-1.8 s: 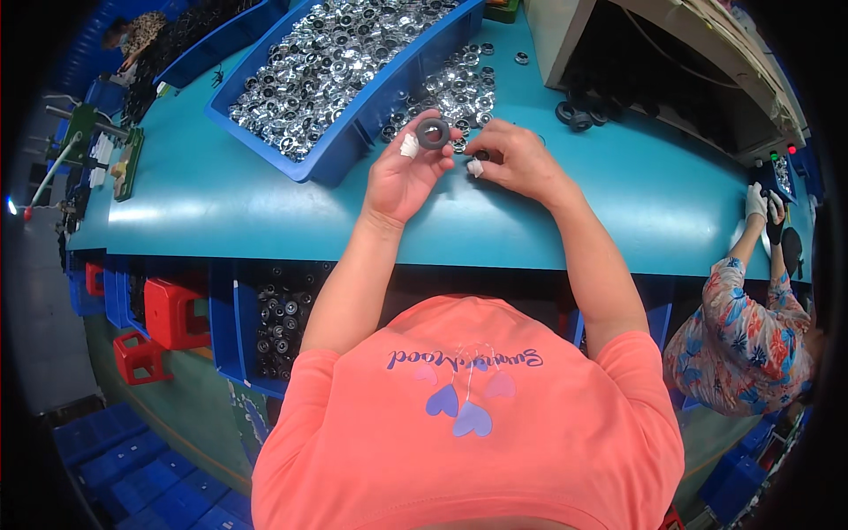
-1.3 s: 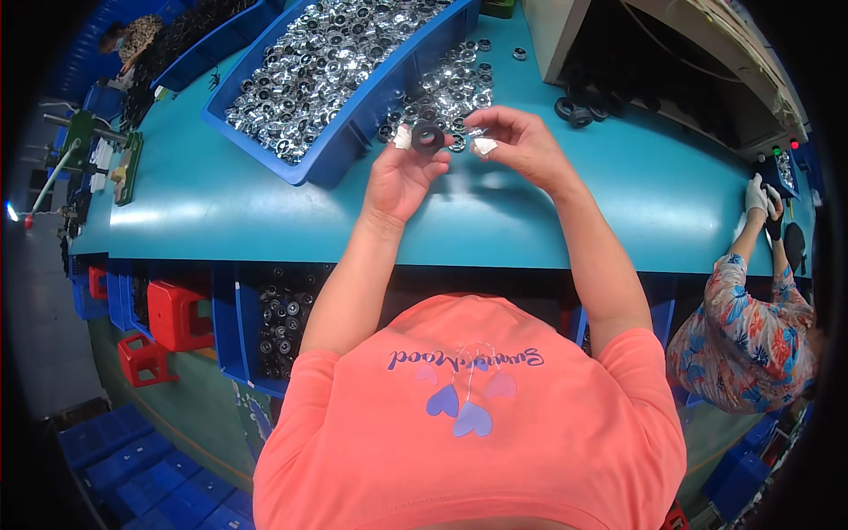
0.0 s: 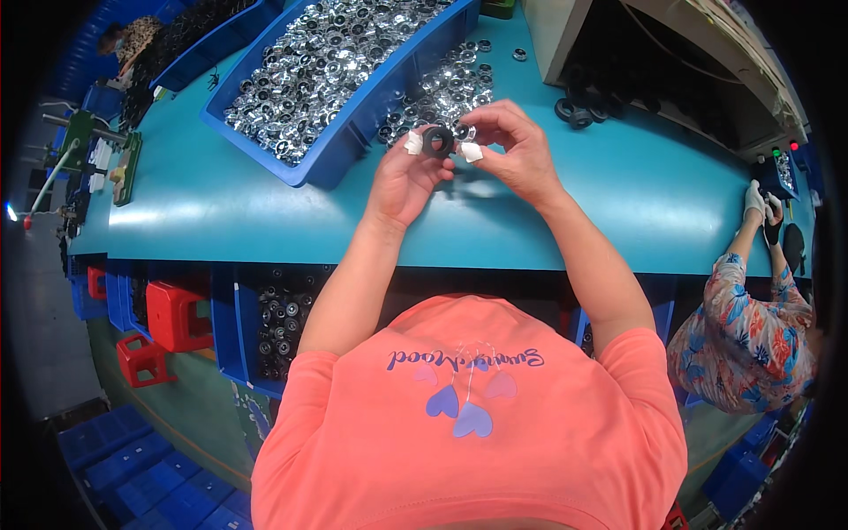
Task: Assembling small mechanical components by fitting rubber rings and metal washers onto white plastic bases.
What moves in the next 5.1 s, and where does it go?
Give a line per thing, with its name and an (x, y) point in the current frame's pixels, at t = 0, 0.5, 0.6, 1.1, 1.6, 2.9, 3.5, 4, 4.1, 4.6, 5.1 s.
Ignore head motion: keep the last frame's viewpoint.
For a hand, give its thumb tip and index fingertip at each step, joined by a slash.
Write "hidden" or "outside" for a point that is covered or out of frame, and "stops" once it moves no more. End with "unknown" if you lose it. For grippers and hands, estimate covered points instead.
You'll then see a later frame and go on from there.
black rubber ring tire: (437, 142) (442, 143) (442, 143) (438, 143) (434, 145) (447, 140) (453, 146) (457, 150) (456, 149) (451, 147) (454, 155)
chrome wheel hub: (465, 134) (450, 142) (450, 142) (438, 147) (434, 148) (447, 143) (454, 146) (457, 152) (456, 150) (452, 148) (455, 156)
left hand: (414, 135)/(436, 130) (421, 137)/(442, 131) (421, 137)/(442, 130) (438, 141)/(444, 128) (439, 144)/(439, 129) (445, 144)/(449, 122) (455, 155)/(454, 129) (453, 166)/(454, 130) (452, 165)/(454, 131) (455, 164)/(450, 129) (456, 168)/(459, 135)
right hand: (467, 150)/(465, 119) (455, 158)/(456, 133) (456, 158)/(455, 134) (453, 163)/(446, 135) (452, 167)/(445, 146) (456, 151)/(451, 134) (457, 148)/(448, 138) (454, 151)/(452, 143) (451, 151)/(452, 144) (451, 151)/(446, 143) (451, 159)/(451, 148)

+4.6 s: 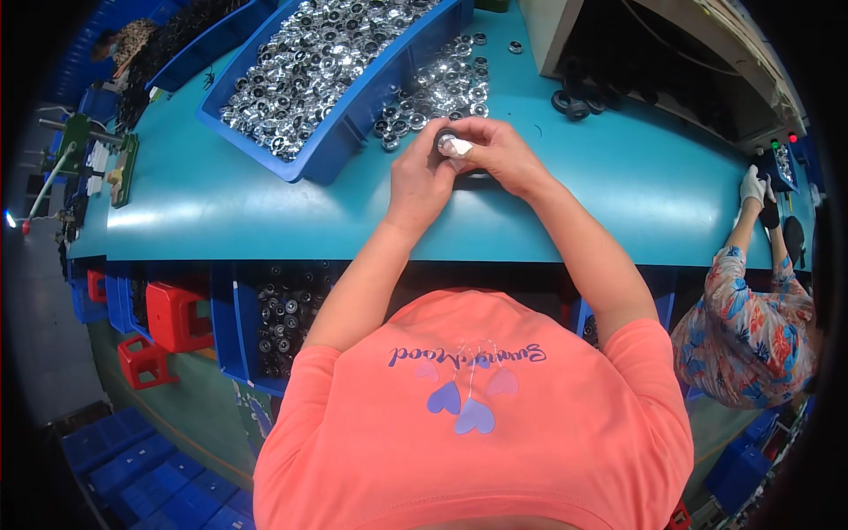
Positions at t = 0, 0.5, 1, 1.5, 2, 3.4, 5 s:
left hand: (451, 157)/(446, 122) (452, 162)/(454, 128) (448, 161)/(448, 127) (448, 160)/(451, 130) (454, 162)/(452, 130) (425, 133)/(452, 128) (432, 131)/(442, 115)

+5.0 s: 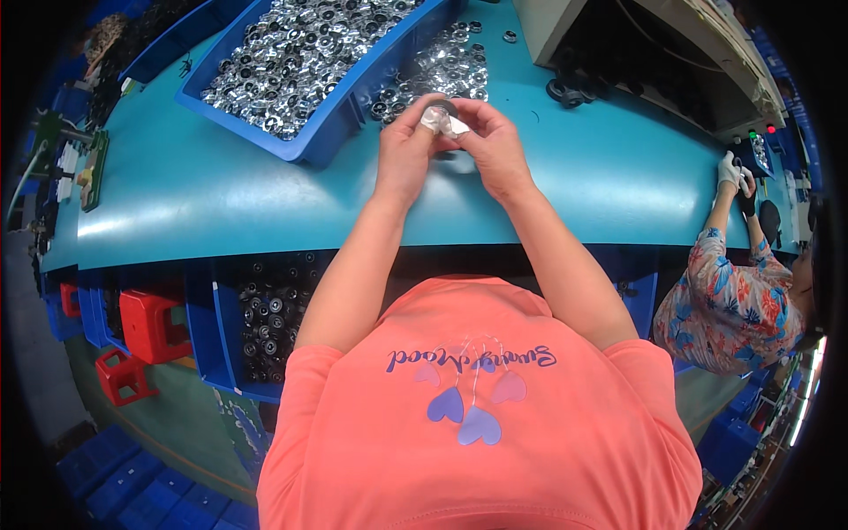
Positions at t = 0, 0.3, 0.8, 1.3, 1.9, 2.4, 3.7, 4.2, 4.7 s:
left hand: (437, 112)/(445, 97) (445, 118)/(453, 99) (463, 139)/(457, 108) (448, 137)/(445, 104) (448, 137)/(449, 104) (447, 142)/(449, 110) (442, 121)/(445, 103) (446, 125)/(440, 100) (454, 138)/(443, 100)
right hand: (445, 127)/(445, 106) (452, 120)/(447, 103) (448, 117)/(451, 109) (445, 120)/(449, 111) (443, 117)/(449, 111) (443, 119)/(453, 112) (455, 127)/(448, 110) (457, 133)/(450, 110) (462, 121)/(450, 106)

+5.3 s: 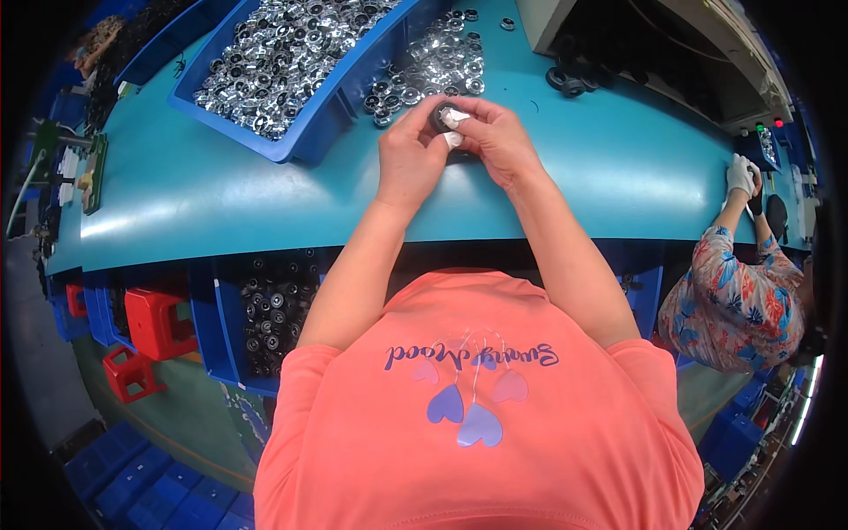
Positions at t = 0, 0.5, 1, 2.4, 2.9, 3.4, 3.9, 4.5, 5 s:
left hand: (455, 137)/(445, 99) (456, 138)/(454, 102) (449, 122)/(448, 99) (445, 115)/(445, 94) (455, 126)/(450, 95) (443, 118)/(447, 102) (444, 119)/(445, 98) (463, 134)/(448, 95) (454, 134)/(446, 100)
right hand: (454, 123)/(447, 104) (455, 123)/(453, 106) (466, 118)/(453, 101) (458, 126)/(452, 104) (465, 121)/(458, 114) (457, 137)/(454, 125) (459, 139)/(454, 123) stops

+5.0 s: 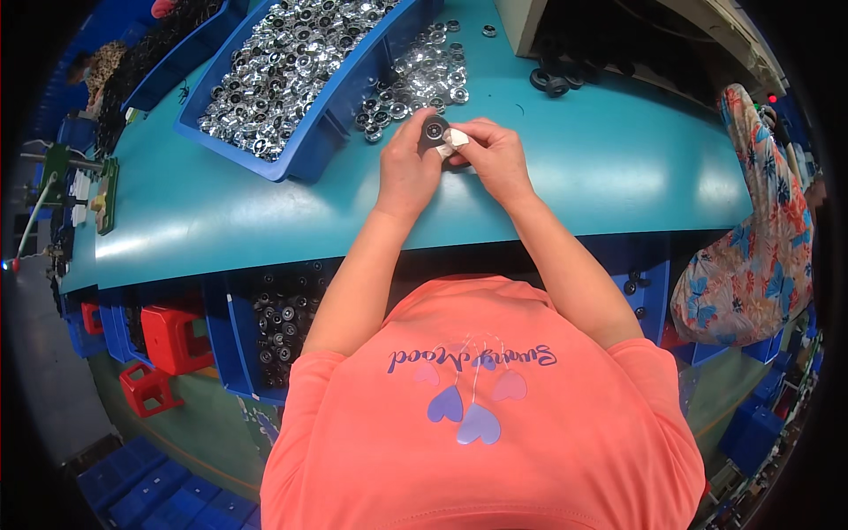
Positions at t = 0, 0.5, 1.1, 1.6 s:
left hand: (441, 143)/(431, 111) (412, 117)/(452, 142) (401, 125)/(435, 133) (282, 329)/(264, 313)
right hand: (450, 137)/(444, 128) (439, 154)/(432, 112) (430, 164)/(426, 120) (553, 97)/(562, 81)

